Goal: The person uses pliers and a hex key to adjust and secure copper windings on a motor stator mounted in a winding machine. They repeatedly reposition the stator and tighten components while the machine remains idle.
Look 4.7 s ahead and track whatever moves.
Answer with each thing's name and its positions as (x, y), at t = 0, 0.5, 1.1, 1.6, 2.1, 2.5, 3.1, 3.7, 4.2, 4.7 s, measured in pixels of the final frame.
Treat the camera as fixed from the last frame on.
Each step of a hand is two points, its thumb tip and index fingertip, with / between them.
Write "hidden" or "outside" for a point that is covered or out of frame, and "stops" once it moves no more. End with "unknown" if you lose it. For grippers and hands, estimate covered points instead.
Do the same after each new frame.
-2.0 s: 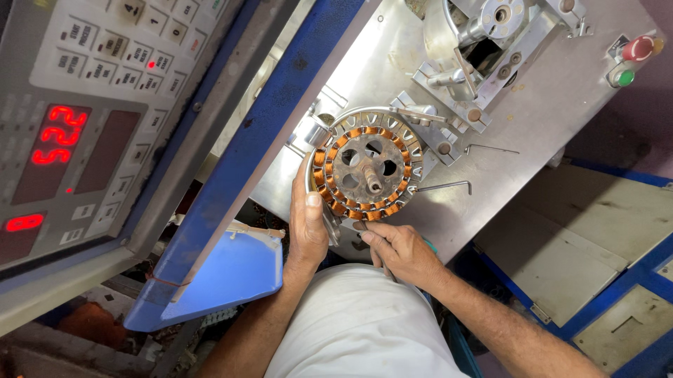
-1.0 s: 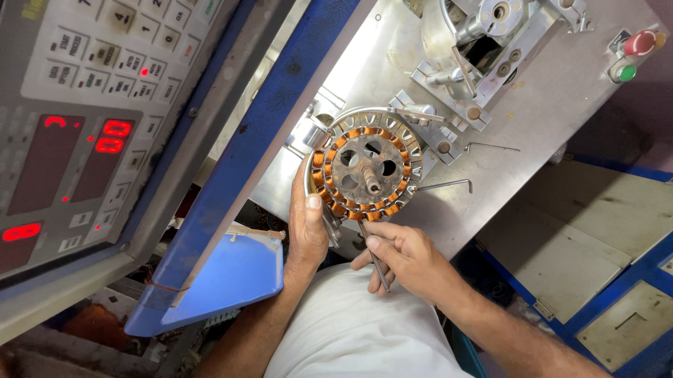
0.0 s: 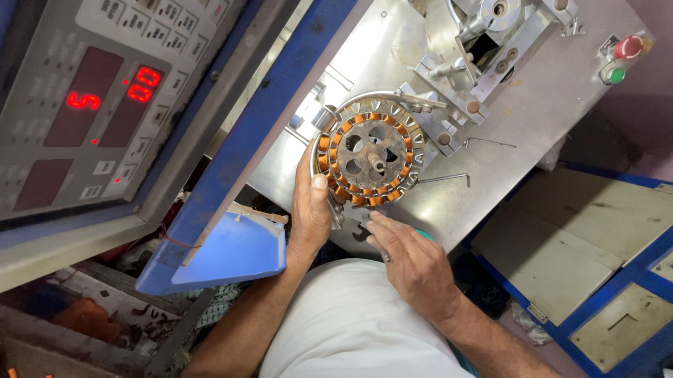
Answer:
large dark hex key: (376, 235) (387, 249) (376, 237) (369, 235) (373, 239) (363, 229) hidden hidden hidden hidden
left hand: (320, 177)/(317, 140) (320, 181)/(319, 143) (320, 181)/(319, 142) (321, 182)/(319, 142) (319, 184)/(320, 143) (318, 182)/(318, 142) (319, 184)/(318, 142) (316, 184)/(316, 144) (315, 185)/(315, 144) (306, 173)/(306, 139)
right hand: (369, 240)/(371, 222) (374, 257)/(378, 240) (378, 267)/(374, 258) (380, 270)/(369, 262) (373, 269)/(376, 258) (374, 263)/(371, 253) (329, 174)/(338, 141) (336, 159)/(347, 134) (329, 165)/(331, 127) (322, 149)/(327, 117)

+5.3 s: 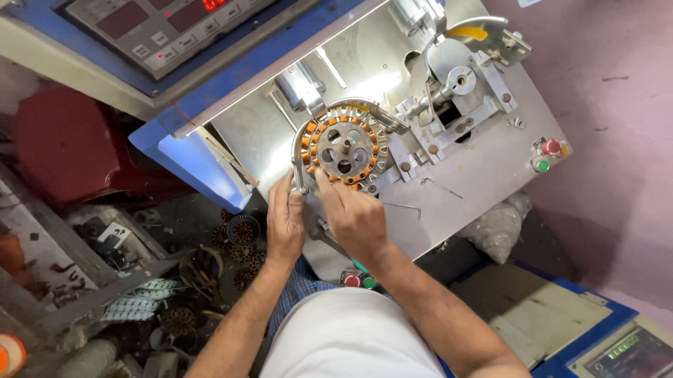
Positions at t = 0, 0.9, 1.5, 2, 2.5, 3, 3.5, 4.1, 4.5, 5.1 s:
left hand: (297, 195)/(290, 168) (363, 289)/(346, 289) (370, 301)/(350, 281) (357, 287)/(336, 279) (349, 270)/(330, 266) (343, 268)/(329, 265) stops
right hand: (320, 194)/(319, 168) (440, 222)/(438, 213) (442, 217)/(440, 208) (445, 217)/(442, 207) (447, 217)/(441, 205) (447, 217)/(441, 206) (447, 216)/(442, 205) (447, 216)/(441, 205) (443, 214)/(439, 204) (441, 212)/(438, 203)

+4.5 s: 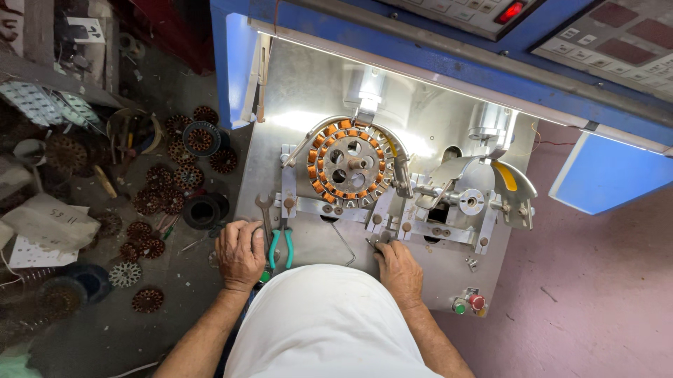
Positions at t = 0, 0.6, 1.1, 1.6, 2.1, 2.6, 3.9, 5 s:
left hand: (261, 231)/(259, 222) (265, 234)/(258, 222) (236, 287)/(232, 288) (310, 263)/(313, 259) (319, 266)/(325, 261) (319, 266)/(323, 260) (262, 274)/(266, 268) (246, 207)/(244, 198)

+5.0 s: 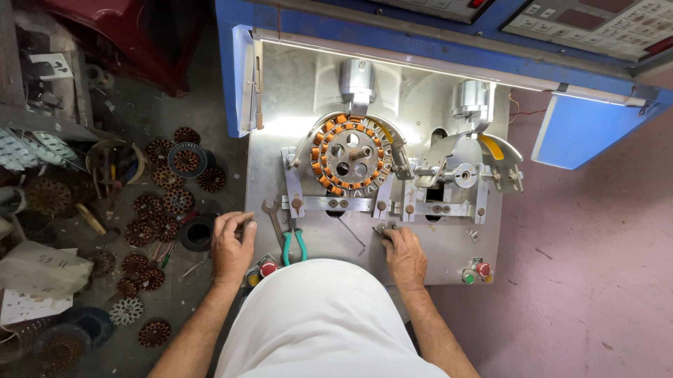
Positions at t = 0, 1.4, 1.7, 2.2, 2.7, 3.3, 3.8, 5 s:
left hand: (254, 224)/(251, 216) (283, 210)/(277, 191) (284, 210)/(278, 191) (285, 211)/(280, 192) (285, 212)/(280, 193) (286, 212)/(281, 195) (286, 212)/(281, 195) (286, 220)/(278, 191)

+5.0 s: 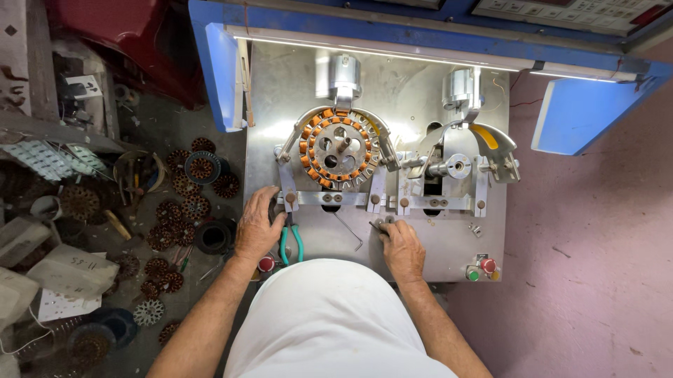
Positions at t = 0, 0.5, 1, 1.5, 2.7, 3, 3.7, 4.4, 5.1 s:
left hand: (284, 216)/(275, 188) (286, 218)/(272, 189) (283, 220)/(271, 194) (273, 217)/(271, 192) (271, 209)/(272, 185) (271, 209)/(272, 187) (272, 208)/(274, 186) (271, 208)/(273, 186) (286, 226)/(267, 207)

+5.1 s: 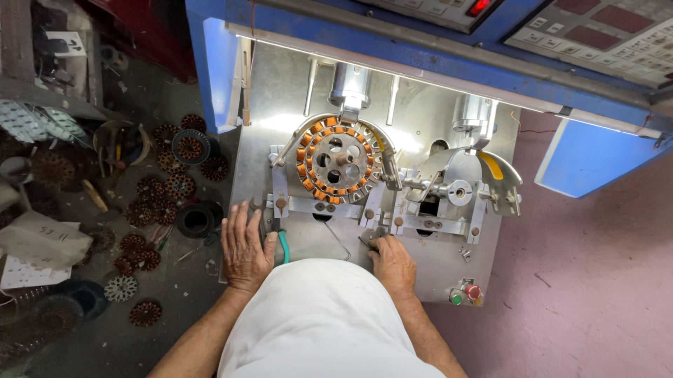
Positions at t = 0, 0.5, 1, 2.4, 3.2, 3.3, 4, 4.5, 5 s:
large dark hex key: (368, 245) (379, 257) (379, 257) (379, 257) (379, 257) (379, 257) (379, 257) (370, 248) (369, 248)
left hand: (274, 234)/(256, 211) (331, 231)/(285, 176) (354, 215)/(297, 154) (268, 280)/(249, 252) (265, 278)/(251, 253) (265, 268)/(251, 249) (276, 255)/(257, 238) (277, 253)/(256, 237) (272, 263)/(256, 238)
right hand: (370, 257)/(373, 248) (408, 164)/(414, 152) (332, 94)/(355, 92) (412, 217)/(415, 205) (402, 221)/(406, 209) (402, 223)/(406, 210) (389, 253)/(394, 243) (377, 254)/(387, 244) (376, 254)/(387, 244)

